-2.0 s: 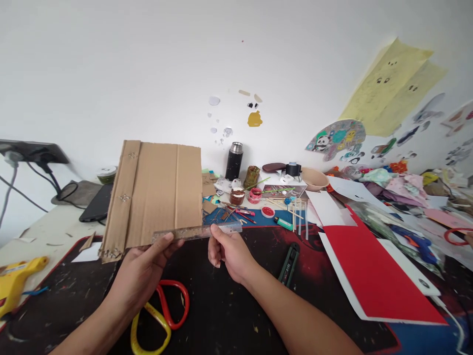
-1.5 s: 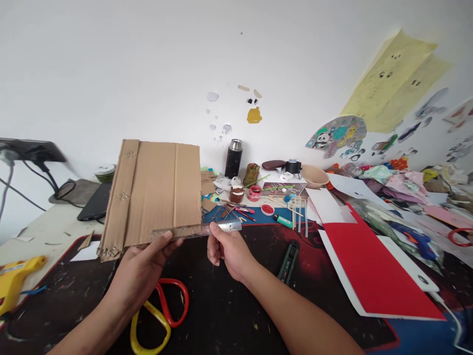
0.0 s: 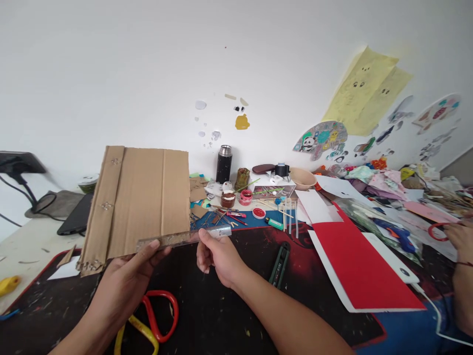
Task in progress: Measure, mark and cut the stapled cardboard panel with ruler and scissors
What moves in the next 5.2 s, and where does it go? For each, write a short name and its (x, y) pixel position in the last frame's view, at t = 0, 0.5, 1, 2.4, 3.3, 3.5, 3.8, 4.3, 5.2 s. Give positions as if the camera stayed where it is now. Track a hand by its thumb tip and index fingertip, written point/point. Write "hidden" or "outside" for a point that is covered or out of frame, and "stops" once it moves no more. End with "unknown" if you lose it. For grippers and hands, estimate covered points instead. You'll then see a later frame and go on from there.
left hand: (161, 243)/(157, 250) (161, 242)/(159, 248) (162, 241)/(157, 250) (164, 243)/(164, 248) (163, 243)/(160, 251) (163, 243)/(161, 250) (162, 243)/(160, 252) (167, 245)/(165, 256) (170, 246)/(176, 251)
right hand: (201, 226)/(200, 256) (201, 226)/(200, 257) (201, 227)/(202, 255) (201, 227)/(205, 254) (202, 226)/(197, 248) (202, 226)/(197, 248) (202, 226)/(197, 247) (196, 232)/(203, 259) (195, 232)/(202, 262)

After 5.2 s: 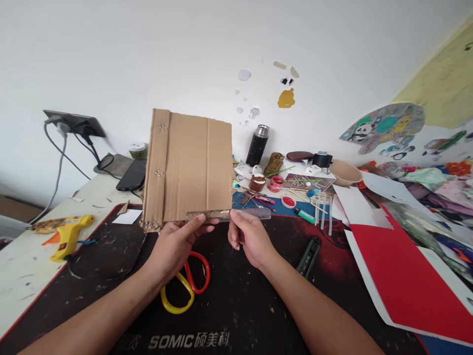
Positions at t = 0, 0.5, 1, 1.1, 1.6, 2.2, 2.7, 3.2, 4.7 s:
stapled brown cardboard panel: (188, 169) (182, 167) (182, 167) (182, 167) (183, 166) (183, 167) (182, 170) (182, 171) (201, 172)
left hand: (209, 215)/(211, 221) (203, 211)/(204, 218) (203, 212)/(203, 218) (204, 212)/(203, 217) (204, 211)/(202, 216) (202, 212)/(202, 217) (201, 211)/(204, 217) (201, 212)/(204, 217) (190, 219)/(184, 205)
right hand: (232, 207)/(234, 236) (239, 202)/(237, 230) (238, 203)/(227, 221) (239, 203)/(226, 220) (238, 203)/(223, 219) (237, 203)/(227, 224) (237, 203)/(233, 229) (238, 203)/(227, 224) (241, 204)/(247, 229)

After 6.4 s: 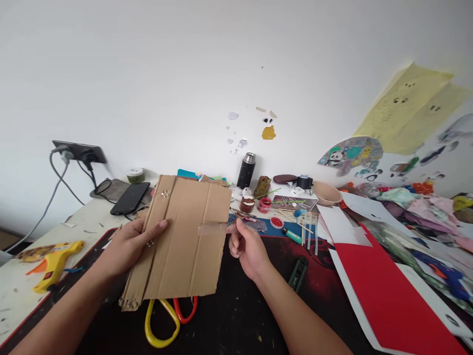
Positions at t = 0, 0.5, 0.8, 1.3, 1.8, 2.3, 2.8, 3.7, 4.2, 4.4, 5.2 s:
stapled brown cardboard panel: (181, 237) (190, 256) (191, 257) (167, 223) (144, 208) (168, 221) (130, 201) (167, 290) (196, 221) (198, 217) (189, 211)
clear plastic ruler: (233, 228) (239, 226) (239, 232) (243, 227) (209, 265) (209, 261) (206, 285) (209, 287) stops
right hand: (238, 217)/(228, 231) (247, 214)/(240, 237) (248, 215)/(241, 238) (249, 213)/(240, 235) (203, 253)/(208, 277) (201, 253)/(207, 276) (195, 269)/(211, 286) (210, 245)/(214, 256) (238, 216)/(233, 222) (241, 215)/(236, 220) (235, 217)/(232, 235)

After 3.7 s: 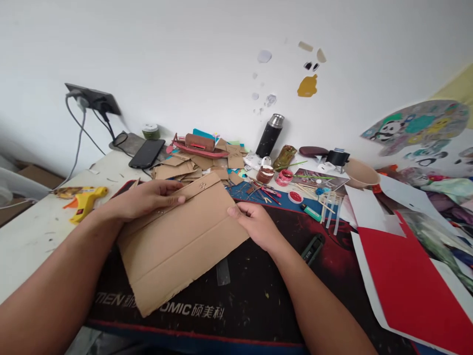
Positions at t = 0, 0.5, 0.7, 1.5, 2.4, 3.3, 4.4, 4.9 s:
stapled brown cardboard panel: (181, 242) (210, 182) (213, 179) (204, 171) (200, 166) (202, 172) (207, 179) (196, 158)
left hand: (188, 199)/(191, 193) (150, 148)/(162, 160) (165, 164)/(189, 173) (187, 181)/(180, 172) (181, 179)/(174, 169) (176, 184)/(174, 172) (179, 188)/(174, 175) (181, 179)/(173, 168)
right hand: (225, 209)/(227, 220) (257, 184)/(249, 189) (260, 183)/(252, 188) (254, 184)/(247, 202) (250, 186)/(243, 204) (260, 184)/(248, 203) (266, 182)/(242, 198) (262, 184)/(235, 201)

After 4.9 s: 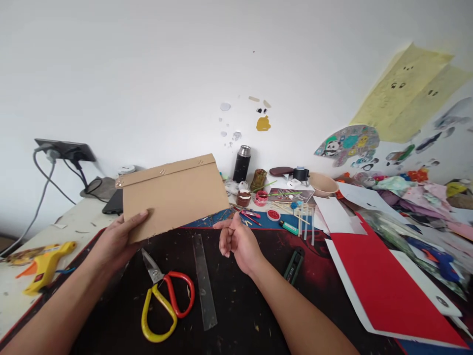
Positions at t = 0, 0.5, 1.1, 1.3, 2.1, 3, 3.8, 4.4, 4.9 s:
stapled brown cardboard panel: (174, 195) (192, 215) (188, 245) (187, 224) (191, 224) (176, 211) (193, 193) (194, 196) (188, 194)
left hand: (159, 219)/(151, 208) (125, 244)/(171, 220) (179, 232)/(174, 234) (176, 224)/(173, 223) (185, 227)/(182, 224) (177, 215)/(173, 211) (193, 235)/(187, 220) (188, 234)/(180, 219) (182, 226)/(176, 218)
right hand: (235, 211)/(215, 230) (235, 209)/(235, 230) (231, 213)/(224, 227) (222, 221)/(217, 234) (219, 223)/(217, 232) (208, 233)/(211, 253) (212, 227)/(217, 251) (211, 227)/(215, 254) (217, 222)/(220, 247)

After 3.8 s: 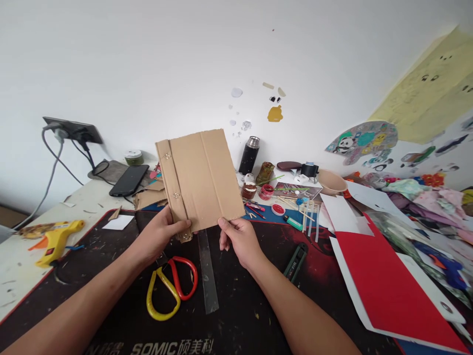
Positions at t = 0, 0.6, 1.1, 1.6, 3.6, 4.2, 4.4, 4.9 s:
stapled brown cardboard panel: (200, 181) (200, 185) (195, 182) (195, 190) (195, 197) (176, 181) (182, 183) (189, 187)
left hand: (199, 223)/(193, 208) (194, 222)/(186, 207) (189, 213)/(181, 205) (181, 217)/(173, 203) (172, 217)/(168, 205) (162, 207)/(156, 195) (169, 209)/(164, 196) (179, 216)/(172, 199)
right hand: (218, 216)/(221, 240) (217, 217)/(219, 243) (223, 212)/(225, 237) (234, 206)/(226, 226) (231, 209)/(218, 234) (201, 232)/(207, 241) (192, 251)/(208, 245) (198, 260)/(209, 241)

